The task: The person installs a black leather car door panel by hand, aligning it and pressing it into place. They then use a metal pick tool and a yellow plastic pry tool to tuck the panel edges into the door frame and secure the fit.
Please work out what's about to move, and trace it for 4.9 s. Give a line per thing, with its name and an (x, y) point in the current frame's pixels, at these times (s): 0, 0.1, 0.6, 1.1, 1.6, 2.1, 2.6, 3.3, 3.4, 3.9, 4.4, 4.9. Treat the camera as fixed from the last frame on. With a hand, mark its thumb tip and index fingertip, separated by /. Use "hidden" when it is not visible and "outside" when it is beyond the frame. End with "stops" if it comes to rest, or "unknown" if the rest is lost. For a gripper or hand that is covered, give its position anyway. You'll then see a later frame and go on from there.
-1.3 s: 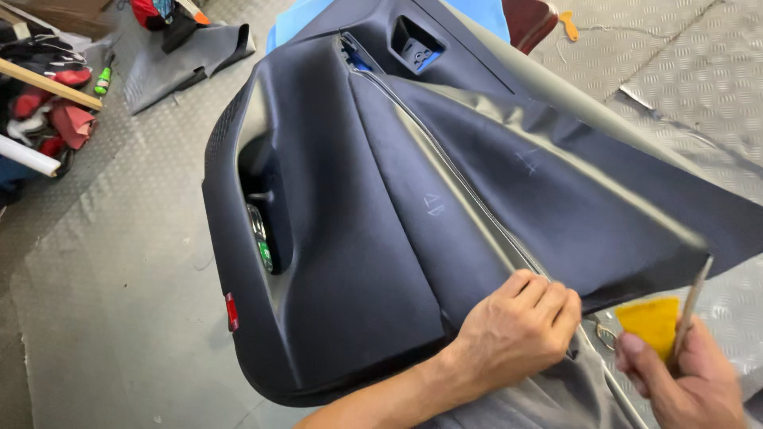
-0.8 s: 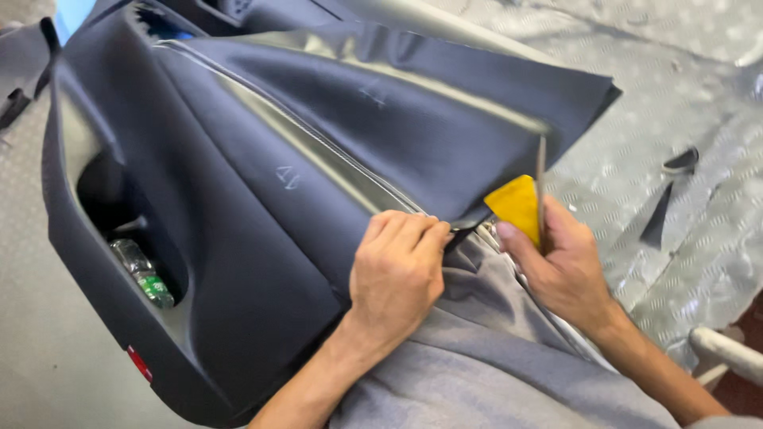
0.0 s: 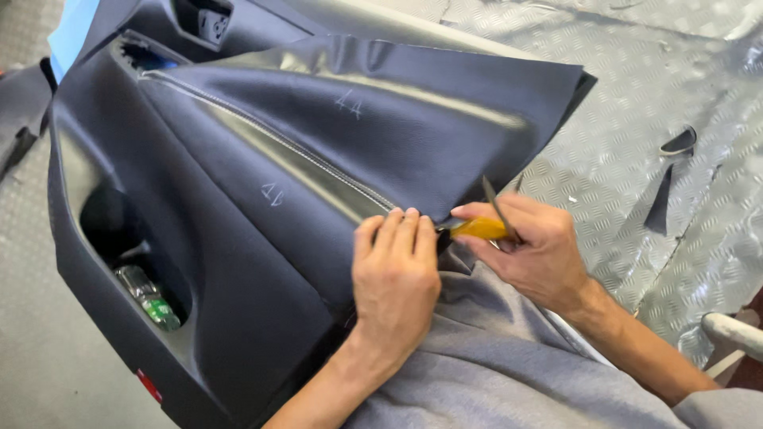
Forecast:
yellow plastic pry tool: (482, 229) (463, 240) (451, 211) (451, 204) (471, 187) (476, 207) (480, 228) (363, 154) (371, 160) (412, 189) (459, 195) (471, 208)
metal pick tool: (500, 211) (482, 232) (471, 208) (464, 193) (500, 164) (506, 189) (432, 176) (345, 160) (353, 166) (401, 194) (435, 192) (441, 203)
black leather door panel cover: (352, 143) (351, 143) (344, 143) (345, 142) (345, 141) (344, 141) (340, 143) (336, 149) (337, 142) (335, 141) (346, 146) (346, 148)
left hand: (427, 246)/(423, 214) (426, 248)/(423, 217) (424, 228)/(420, 213) (422, 222)/(420, 214) (423, 230)/(418, 212) (431, 251)/(423, 221) (430, 255)/(423, 228) (432, 263)/(422, 230) (432, 262)/(422, 228) (431, 265)/(419, 227) (409, 252)/(402, 206) (424, 266)/(417, 226)
right hand: (465, 242)/(459, 211) (463, 239)/(452, 212) (455, 214)/(441, 196) (446, 219)/(431, 193) (458, 206)/(443, 198) (458, 220)/(445, 214) (470, 230)/(449, 224) (378, 185)/(405, 151) (384, 190)/(413, 156) (411, 209)/(456, 196) (431, 216)/(483, 213) (435, 217)/(480, 216)

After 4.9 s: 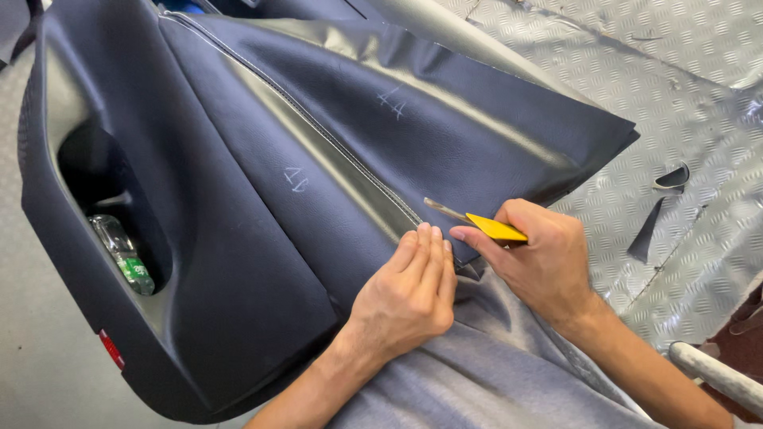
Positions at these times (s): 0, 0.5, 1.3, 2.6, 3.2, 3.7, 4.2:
yellow plastic pry tool: (497, 230) (517, 226) (454, 289) hidden (576, 219) (579, 220) (503, 282)
metal pick tool: (460, 217) (537, 224) (445, 312) outside hidden hidden hidden
black leather door panel cover: (379, 143) (381, 140) (375, 139) hidden (380, 147) (407, 143) (402, 136)
left hand: (439, 281)/(440, 239) (441, 282)/(442, 246) (470, 341)/(440, 271) outside (434, 296)/(432, 261) (468, 254)/(467, 242) (465, 276)/(458, 252)
right hand: (458, 232)/(504, 240) (511, 250)/(511, 251) (483, 320)/(459, 250) unknown

